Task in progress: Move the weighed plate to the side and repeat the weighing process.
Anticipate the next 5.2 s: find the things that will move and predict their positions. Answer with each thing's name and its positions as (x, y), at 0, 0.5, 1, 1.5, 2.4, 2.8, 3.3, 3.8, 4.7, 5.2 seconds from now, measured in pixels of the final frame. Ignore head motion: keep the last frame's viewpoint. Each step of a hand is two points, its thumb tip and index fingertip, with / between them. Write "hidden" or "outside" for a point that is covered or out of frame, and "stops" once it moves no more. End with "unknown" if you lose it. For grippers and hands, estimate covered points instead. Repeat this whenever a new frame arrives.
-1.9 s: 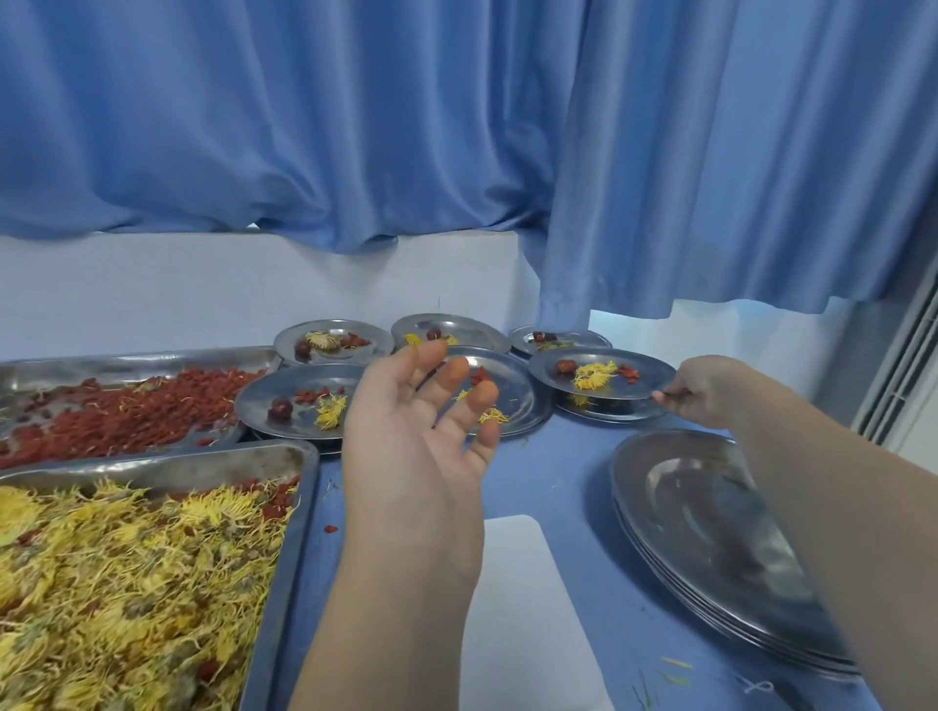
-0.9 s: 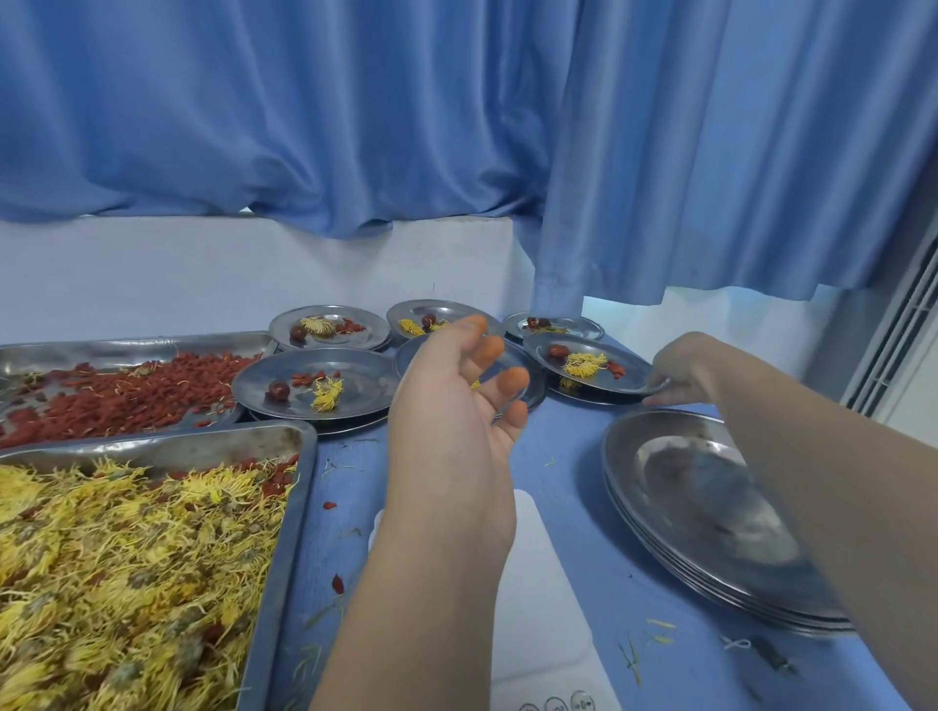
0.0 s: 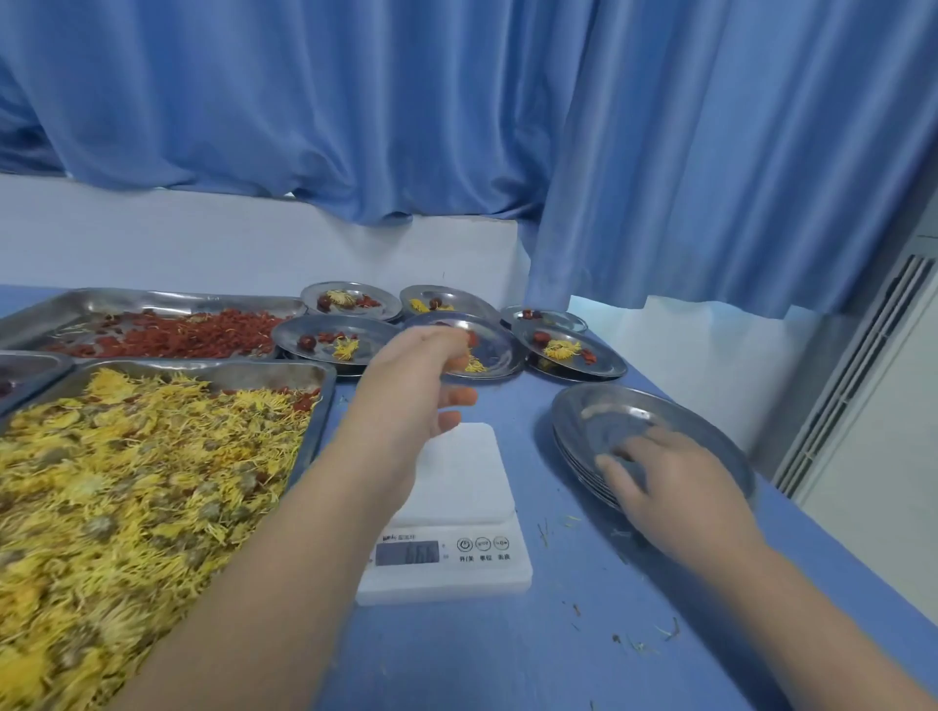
round steel plate: (649, 437) (650, 446) (652, 434) (453, 435) (451, 445) stops
left hand: (462, 339)/(474, 336) (321, 402)/(335, 400) (318, 406)/(331, 404) (251, 393)/(256, 395) (259, 398)/(264, 394) (277, 402)/(288, 398) (295, 404)/(307, 402) (320, 408)/(334, 404) (54, 440)/(102, 424) (115, 407)/(70, 434)
right hand: (602, 460)/(622, 480) (608, 494)/(627, 513) (631, 458)/(634, 468) (478, 473)/(468, 474) (470, 525)/(488, 529) (525, 561)/(528, 557) (486, 580)/(517, 579) (467, 505)/(520, 551) (407, 510)/(458, 558) (416, 507)/(467, 549)

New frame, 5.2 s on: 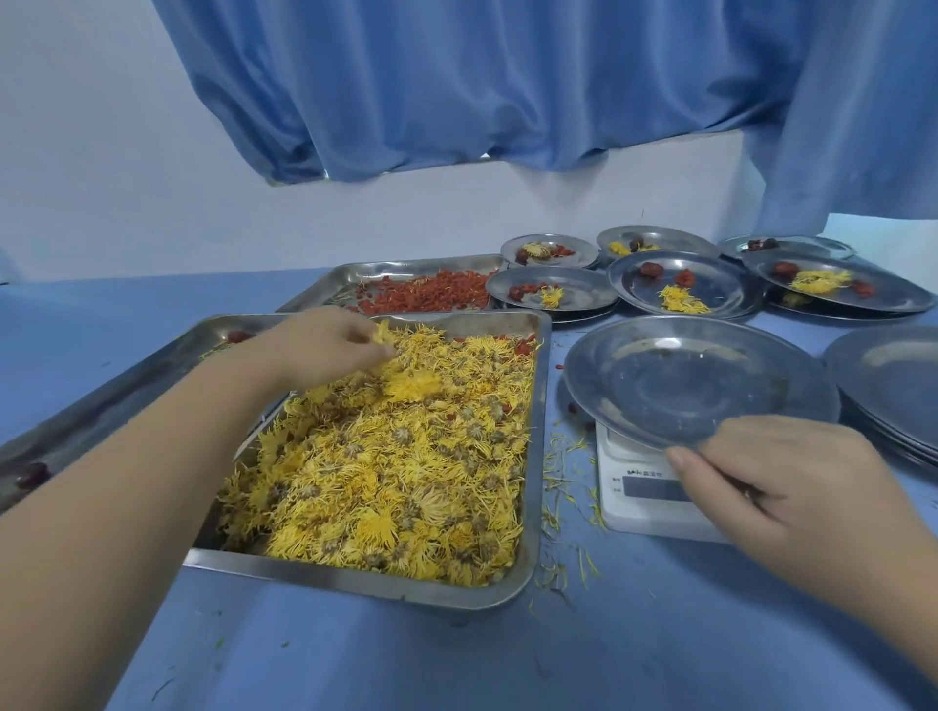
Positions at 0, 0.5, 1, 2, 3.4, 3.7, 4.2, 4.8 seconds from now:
yellow dried chrysanthemum: (410, 386) (412, 373) (425, 359) (671, 390) stops
dried red date: hidden hidden hidden hidden hidden hidden (386, 360) (602, 369)
left hand: (400, 346)/(376, 366) (413, 384)/(400, 375) (401, 377)/(400, 368) (651, 377)/(684, 356) (266, 386)/(296, 384) (245, 415)/(274, 410) (391, 353)/(412, 331) (614, 375)/(648, 354)
right hand: (685, 440)/(743, 490) (667, 457)/(735, 505) (669, 457)/(723, 507) (747, 391)/(842, 447) (541, 435)/(560, 469) (538, 436)/(557, 470) (600, 400)/(618, 443) (730, 340)/(719, 384)

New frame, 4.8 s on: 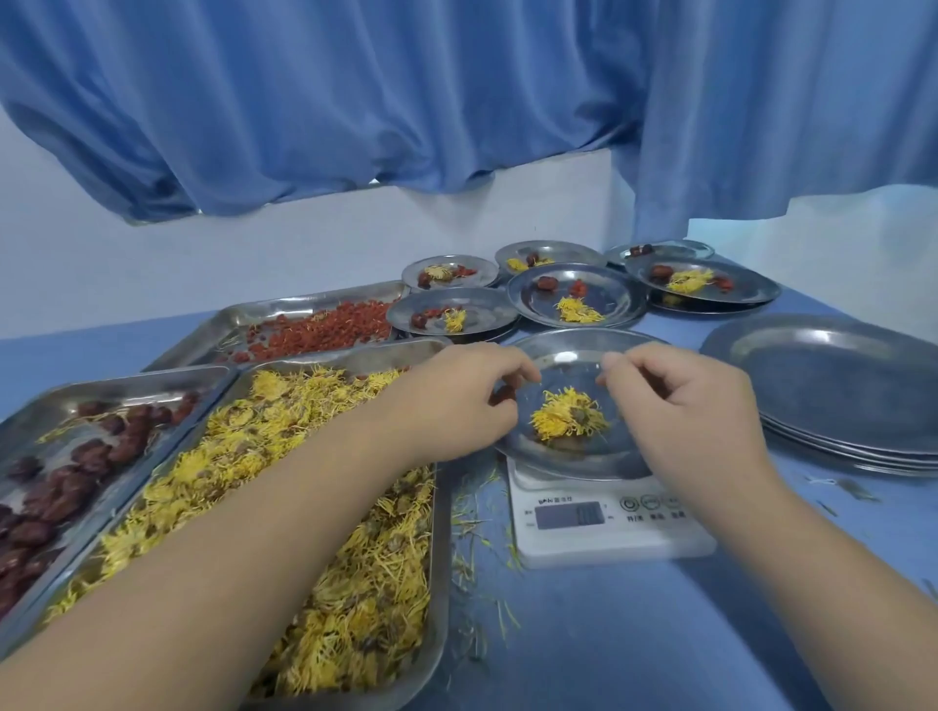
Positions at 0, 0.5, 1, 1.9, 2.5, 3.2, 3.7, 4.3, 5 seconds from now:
dried red date: (504, 394) (523, 409) stops
pinch of red goji berries: hidden hidden hidden hidden hidden (356, 320) (506, 328) (556, 363) (561, 370)
left hand: (514, 400)/(545, 374) (428, 340)/(446, 331) (315, 329)/(324, 331) (349, 341)/(340, 339) (360, 328)/(357, 323) (353, 325)/(356, 316) (502, 322)/(507, 306) (562, 324)/(581, 320) (573, 327)/(577, 324)
right hand: (613, 355)/(611, 399) (522, 303)/(554, 341) (506, 314)/(532, 341) (519, 310)/(541, 333) (525, 303)/(555, 324) (543, 301)/(570, 325) (566, 280)/(581, 301) (610, 249)/(624, 281) (682, 363)/(716, 400)

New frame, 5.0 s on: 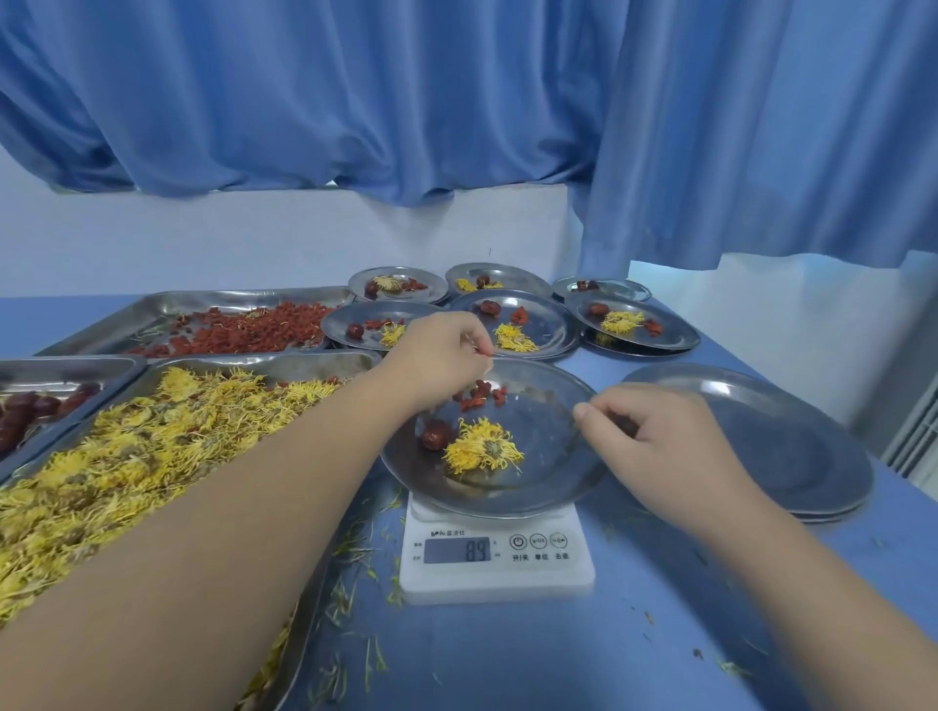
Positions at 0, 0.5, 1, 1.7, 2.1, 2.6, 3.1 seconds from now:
round steel plate: (497, 435) (497, 435) (497, 435) (495, 430) (494, 323) (495, 313) (501, 311)
yellow dried chrysanthemum: (482, 447) (482, 447) (482, 447) (481, 443) (489, 339) (484, 321) (490, 323)
dried red date: (435, 435) (435, 435) (435, 435) (432, 431) (459, 328) (465, 312) (472, 315)
pinch of red goji berries: (481, 396) (481, 396) (481, 396) (481, 395) (485, 303) (502, 301) (505, 295)
left hand: (493, 358)/(496, 355) (499, 361)/(504, 354) (451, 324)/(472, 339) (327, 330)/(383, 349) (279, 323)/(330, 320) (270, 331)/(312, 322) (301, 331)/(320, 323)
right hand: (581, 406)/(609, 445) (601, 396)/(638, 443) (607, 397)/(615, 430) (596, 454)/(609, 444) (585, 353)/(592, 339) (547, 338)/(547, 317) (541, 325)/(546, 316)

